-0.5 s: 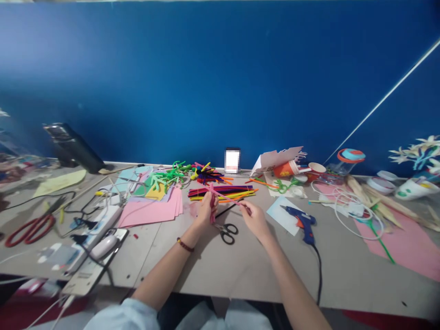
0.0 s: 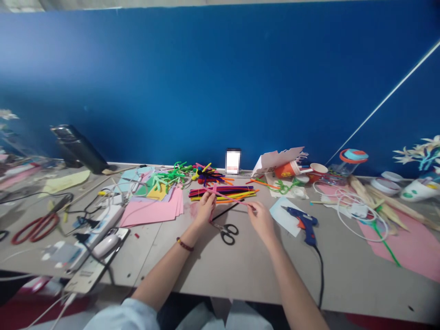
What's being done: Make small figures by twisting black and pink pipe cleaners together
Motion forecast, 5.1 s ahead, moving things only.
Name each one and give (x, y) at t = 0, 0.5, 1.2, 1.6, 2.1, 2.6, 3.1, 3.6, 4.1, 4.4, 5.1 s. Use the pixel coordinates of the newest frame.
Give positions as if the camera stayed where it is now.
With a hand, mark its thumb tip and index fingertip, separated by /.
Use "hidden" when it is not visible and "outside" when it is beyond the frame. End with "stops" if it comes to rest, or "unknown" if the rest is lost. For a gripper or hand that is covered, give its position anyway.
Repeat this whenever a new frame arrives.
long pink pipe cleaner: (230, 199) (233, 198) (230, 217) (237, 257) (255, 261) (256, 262) (255, 264) (255, 264) (254, 264) (253, 265) (253, 257)
short folded pink pipe cleaner: (212, 206) (211, 207) (215, 210) (229, 210) (233, 209) (235, 209) (233, 212) (231, 212) hidden hidden hidden
left hand: (216, 194)/(214, 199) (212, 191)/(212, 199) (217, 194)/(217, 202) (228, 201)/(227, 210) (234, 207)/(234, 216) (235, 207)/(233, 218) (232, 203)/(230, 218) (235, 209)/(232, 203) (230, 209)/(235, 207) (229, 209)/(233, 207) (233, 206)/(233, 206)
right hand: (250, 207)/(245, 205) (256, 206)/(251, 204) (242, 223)/(233, 217) (237, 211)/(235, 211) (235, 211)/(235, 210) (236, 210)/(234, 212) (235, 211)/(234, 212) (237, 209)/(238, 211) (237, 209)/(237, 210) (235, 210)/(235, 209) (236, 210)/(233, 205)

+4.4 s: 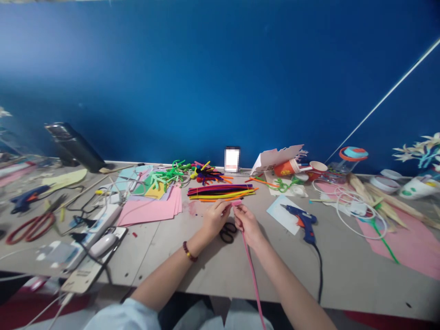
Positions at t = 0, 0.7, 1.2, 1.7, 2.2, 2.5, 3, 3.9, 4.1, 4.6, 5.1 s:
long pink pipe cleaner: (252, 263) (252, 256) (252, 256) (255, 254) (254, 257) (252, 257) (252, 258) (248, 259) (248, 259) (247, 258) (245, 257)
short folded pink pipe cleaner: hidden hidden (227, 223) (229, 222) (225, 222) (224, 222) (234, 208) hidden hidden (230, 216) (226, 223)
left hand: (228, 207)/(232, 205) (232, 204)/(232, 205) (233, 206)/(233, 209) (233, 208)/(234, 212) (234, 210)/(233, 212) (235, 211)/(235, 213) (235, 212)/(235, 211) (234, 211)/(235, 213) stops

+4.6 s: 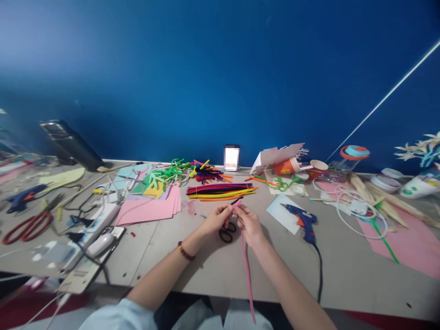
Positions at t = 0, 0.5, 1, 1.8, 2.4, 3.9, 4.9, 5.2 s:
long pink pipe cleaner: (246, 258) (245, 257) (245, 259) (245, 255) (245, 253) (255, 248) (249, 257) (254, 253)
short folded pink pipe cleaner: (230, 215) (225, 222) hidden hidden (231, 215) (219, 225) (233, 205) (232, 207)

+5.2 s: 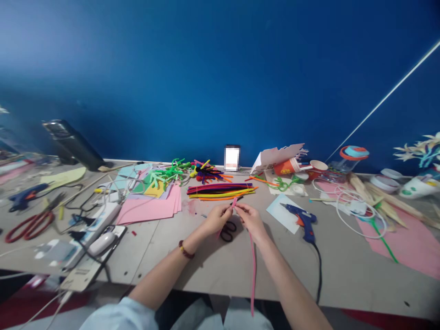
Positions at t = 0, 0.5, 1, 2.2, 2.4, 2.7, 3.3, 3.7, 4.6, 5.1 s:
long pink pipe cleaner: (254, 252) (253, 253) (253, 254) (253, 253) (253, 252) (253, 250) (249, 249) (246, 240) (234, 243) (186, 238)
short folded pink pipe cleaner: (232, 206) (234, 205) hidden (227, 219) (224, 219) (222, 220) (219, 214) (218, 216) (216, 214) (221, 207)
left hand: (232, 208)/(231, 216) (229, 208)/(231, 208) (228, 208)/(229, 210) (235, 207)/(237, 206) (235, 205)/(235, 206) (232, 203)/(231, 208) (224, 197)/(223, 202) (224, 198)/(223, 200) (216, 193)/(218, 198) (212, 191)/(214, 192)
right hand: (235, 207)/(234, 206) (236, 206)/(236, 211) (235, 207)/(233, 206) (237, 206)/(234, 204) (236, 208)/(237, 199) (235, 208)/(236, 200) (243, 202)/(241, 198) (235, 209)/(234, 196) (280, 202)/(276, 202) (327, 211)/(324, 212)

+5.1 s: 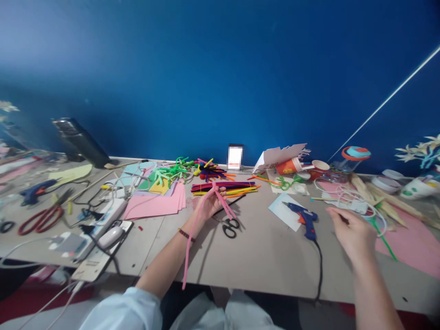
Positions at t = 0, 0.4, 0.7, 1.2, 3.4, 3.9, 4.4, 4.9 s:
long pink pipe cleaner: (191, 233) (202, 237) (191, 232) (210, 242) (167, 216) (180, 225) (188, 235) (219, 244)
short folded pink pipe cleaner: (225, 204) (226, 205) (225, 204) (226, 206) (213, 202) (217, 207) (219, 208) (219, 211)
left hand: (216, 188)/(218, 190) (218, 188)/(221, 190) (220, 189)/(221, 190) (221, 190)/(220, 189) (208, 187)/(209, 185) (217, 191)/(218, 191) (221, 192)/(222, 193) (224, 195)/(224, 196)
right hand: (329, 209)/(325, 210) (261, 217)/(261, 201) (236, 213)/(234, 195) (231, 215)/(229, 210) unknown

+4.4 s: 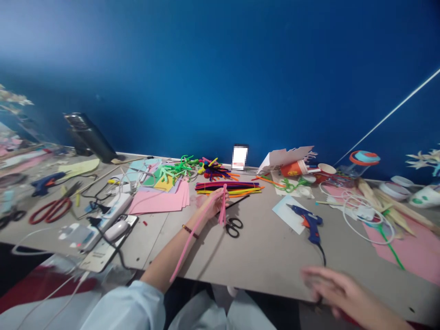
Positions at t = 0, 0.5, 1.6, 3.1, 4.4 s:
long pink pipe cleaner: (192, 232) (222, 243) (229, 240) (240, 235) (246, 245)
left hand: (226, 191)/(227, 193) (229, 195)/(229, 196) (230, 195)/(232, 194) (230, 192)/(225, 198) (238, 199)/(237, 203)
right hand: (307, 269)/(298, 263) (251, 193)/(246, 193) (241, 194)/(236, 193) (273, 176)/(271, 173) (273, 175)/(273, 178)

